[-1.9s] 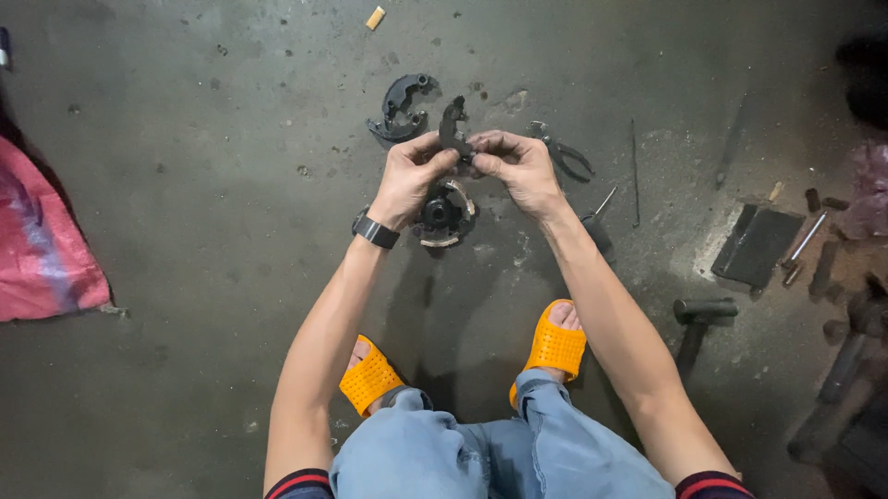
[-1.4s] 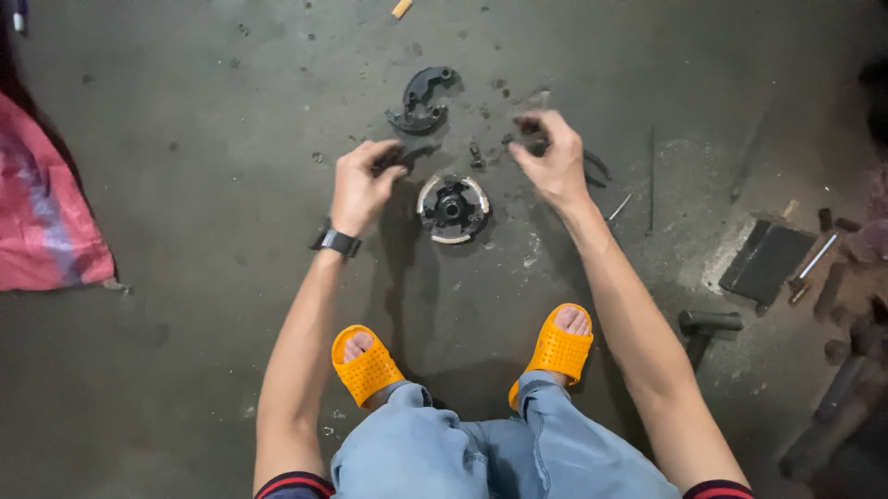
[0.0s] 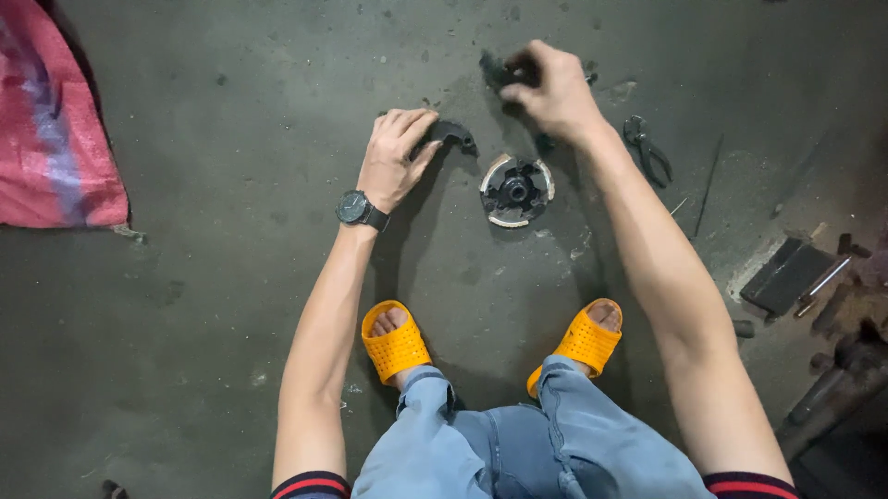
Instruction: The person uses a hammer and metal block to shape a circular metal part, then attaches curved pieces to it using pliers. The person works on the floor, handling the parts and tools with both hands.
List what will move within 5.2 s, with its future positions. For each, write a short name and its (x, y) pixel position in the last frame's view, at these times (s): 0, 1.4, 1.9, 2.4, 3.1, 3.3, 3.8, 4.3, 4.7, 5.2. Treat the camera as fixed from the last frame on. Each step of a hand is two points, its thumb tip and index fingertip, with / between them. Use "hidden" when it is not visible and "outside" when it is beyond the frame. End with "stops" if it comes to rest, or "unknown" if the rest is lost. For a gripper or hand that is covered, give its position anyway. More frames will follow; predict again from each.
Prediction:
pair of curved clutch shoes: (505, 73) (816, 115) outside outside hidden hidden hidden hidden hidden hidden
black pliers: (645, 150) (645, 150) (645, 150) (645, 150) (649, 144) (639, 121) (665, 181) (521, 261) (524, 257) (506, 284)
small dark spring: hidden hidden hidden hidden hidden hidden (487, 195) (509, 250) (514, 247) (497, 277)
right hand: (502, 93)/(512, 67) (805, 134)/(809, 124) outside outside (691, 168)/(704, 160) (651, 143)/(676, 130) (674, 185)/(665, 197) (543, 278)/(561, 299) (541, 276)/(548, 286) (514, 299)/(532, 312)

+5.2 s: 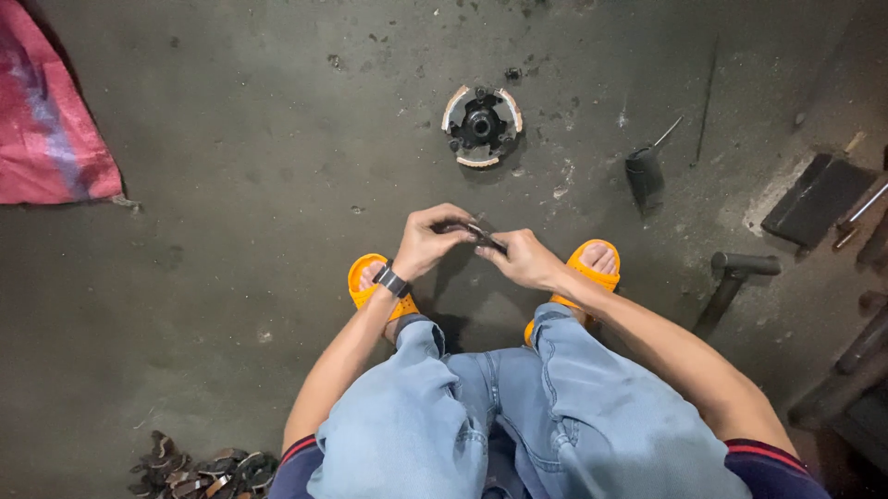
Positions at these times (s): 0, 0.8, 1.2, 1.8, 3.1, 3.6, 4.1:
round clutch assembly: (481, 126) (482, 121) (481, 119) (497, 115) (483, 128) stops
black pliers: (487, 238) (551, 205) (543, 180) (659, 127) (507, 219) stops
small dark spring: (455, 226) (490, 142) (492, 137) hidden hidden hidden hidden
small dark spring: (512, 73) (512, 73) (512, 73) (512, 73) (475, 192) (475, 197) (478, 179)
left hand: (476, 236)/(472, 223) (497, 144)/(494, 145) (496, 146)/(494, 147) (499, 107)/(507, 93) (497, 212)/(495, 196) (501, 217)/(500, 198) (481, 186)/(476, 176)
right hand: (480, 249)/(500, 262) (527, 214)/(514, 232) (520, 197)/(519, 215) (595, 140)/(593, 140) (503, 219)/(527, 239) (498, 228)/(521, 246) (499, 222)/(496, 243)

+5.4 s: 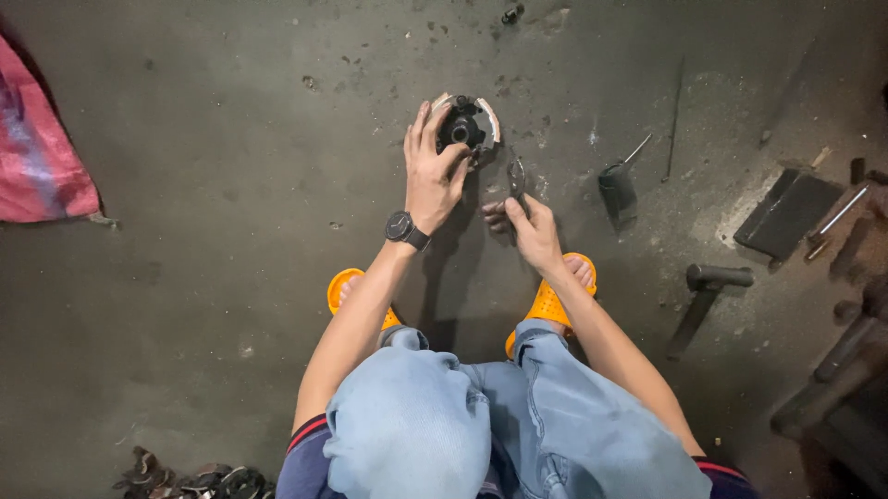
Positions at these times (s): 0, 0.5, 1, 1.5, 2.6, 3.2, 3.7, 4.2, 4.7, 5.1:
round clutch assembly: (462, 130) (461, 130) (466, 133) (466, 133) (466, 133) (466, 133) (466, 133) (476, 115) (480, 103) (479, 101)
black pliers: (518, 187) (500, 159) (597, 183) (524, 204) (488, 224) (488, 245) (522, 132) (503, 168) (537, 171) (524, 146)
small dark spring: (512, 14) (512, 14) (512, 14) (474, 75) (455, 212) (453, 231) (431, 182) (453, 116) (488, 124) (492, 123)
left hand: (468, 155)/(467, 152) (472, 152)/(467, 155) (486, 60)/(491, 31) (474, 78)/(482, 61) (469, 223)/(470, 210) (466, 240)/(467, 225) (425, 188)/(424, 183) (454, 116)/(452, 110) (488, 125)/(487, 126) (493, 125)/(489, 125)
right hand: (505, 198)/(492, 212) (495, 175)/(492, 176) (583, 167)/(573, 165) (510, 198)/(510, 210) (478, 241)/(498, 259) (471, 254)/(492, 271) (518, 149)/(515, 158) (503, 175)/(494, 192) (531, 172)/(517, 186) (533, 150)/(522, 154)

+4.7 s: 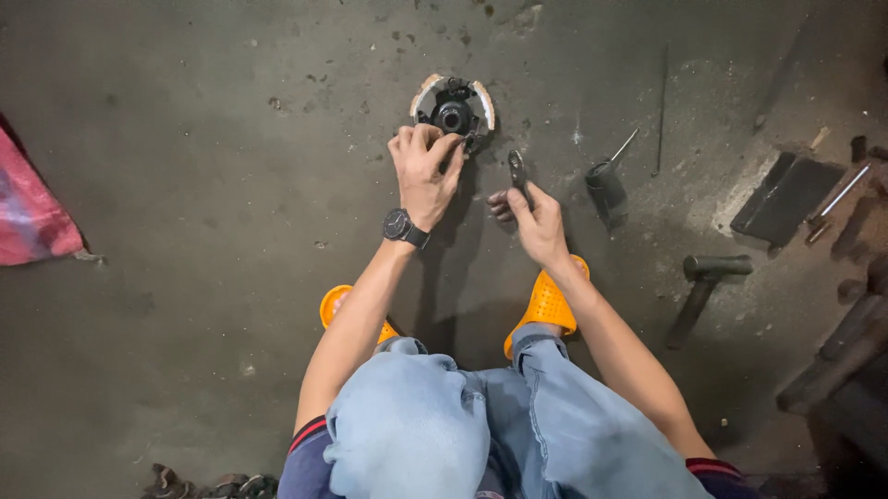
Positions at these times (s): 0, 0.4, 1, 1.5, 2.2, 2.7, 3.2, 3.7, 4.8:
round clutch assembly: (452, 116) (452, 114) (455, 121) (440, 226) (432, 218) (437, 218) (435, 215) (437, 225) (446, 222)
black pliers: (519, 177) (502, 157) (565, 54) (565, 54) (565, 54) (565, 54) (565, 54) (565, 54) hidden
thin metal hook rod: (662, 111) (662, 111) (663, 82) (555, 176) (423, 230) (415, 237) (416, 220) (425, 193) (438, 229)
left hand: (459, 143)/(459, 145) (465, 143)/(460, 144) (468, 160)/(443, 83) (433, 265)/(421, 217) (411, 240)/(392, 204) (403, 232)/(394, 214) (412, 220)/(396, 214) (409, 230)/(401, 204) (424, 236)/(410, 202)
right hand: (508, 188)/(496, 202) (505, 172)/(494, 175) (664, 108)/(686, 105) (512, 206)/(524, 199) (435, 236)/(447, 236) (419, 255)/(417, 258) (429, 233)/(437, 233) (461, 203)/(462, 201) (452, 233)/(467, 232)

